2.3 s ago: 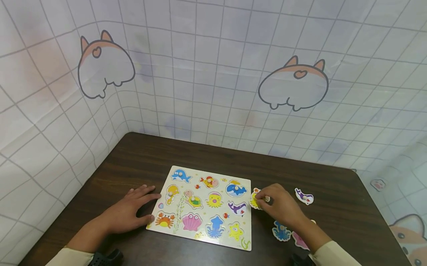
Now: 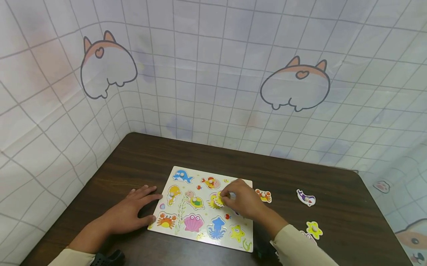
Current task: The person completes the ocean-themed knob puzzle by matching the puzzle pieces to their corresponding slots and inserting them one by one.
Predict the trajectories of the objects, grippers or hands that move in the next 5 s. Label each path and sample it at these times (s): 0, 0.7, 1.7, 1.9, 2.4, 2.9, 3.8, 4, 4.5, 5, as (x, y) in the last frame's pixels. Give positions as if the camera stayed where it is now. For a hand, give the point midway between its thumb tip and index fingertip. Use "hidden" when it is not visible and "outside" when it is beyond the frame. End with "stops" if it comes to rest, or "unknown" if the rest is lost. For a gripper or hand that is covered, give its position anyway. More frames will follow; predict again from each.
right hand: (220, 196) (214, 197) (213, 197) (213, 197) (214, 199) (222, 199) (245, 198) (250, 197) (263, 193) (274, 193)

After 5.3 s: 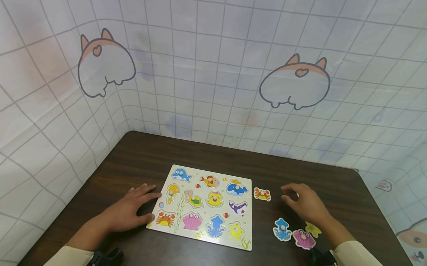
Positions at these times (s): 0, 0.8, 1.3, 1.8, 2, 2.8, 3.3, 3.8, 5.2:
purple whale puzzle piece: (305, 197) (305, 197) (305, 196) (305, 196) (303, 196) (289, 195) (280, 196) (271, 198) (248, 206)
right hand: (279, 191) (294, 191) (299, 194) (299, 195) (297, 196) (286, 195) (278, 198) (271, 201) (247, 207)

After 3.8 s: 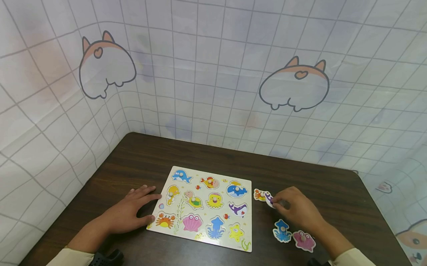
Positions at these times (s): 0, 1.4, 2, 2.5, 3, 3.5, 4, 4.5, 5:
purple whale puzzle piece: (271, 199) (248, 207) (240, 209) stops
right hand: (271, 202) (247, 208) (240, 209) (236, 209) (234, 210) (234, 211) (239, 210) (248, 207) (257, 200)

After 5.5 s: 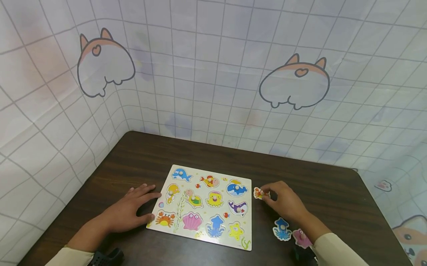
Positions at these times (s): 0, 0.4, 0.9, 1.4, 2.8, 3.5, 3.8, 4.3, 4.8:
orange crab puzzle piece: (262, 194) (261, 194) (262, 193) (263, 193) (242, 199) (229, 201) (222, 202) (213, 203) (204, 206)
right hand: (260, 193) (258, 190) (258, 192) (260, 194) (240, 199) (227, 200) (222, 201) (212, 204) (204, 205)

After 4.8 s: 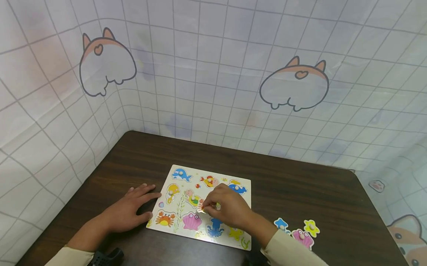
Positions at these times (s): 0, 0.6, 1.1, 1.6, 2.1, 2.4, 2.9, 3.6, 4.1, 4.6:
orange crab puzzle piece: (204, 205) (195, 210) (187, 213) (178, 215) (173, 216) (168, 217) (164, 218) stops
right hand: (204, 205) (195, 209) (187, 212) (179, 213) (174, 214) (170, 215) (166, 216) (164, 216) (164, 216) (176, 215)

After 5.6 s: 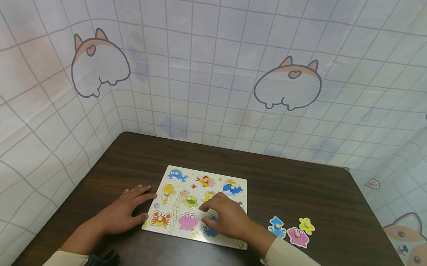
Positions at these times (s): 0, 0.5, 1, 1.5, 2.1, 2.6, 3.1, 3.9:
right hand: (201, 212) (217, 210) (227, 209) (245, 207) (264, 210) (275, 215) (284, 222) (291, 230)

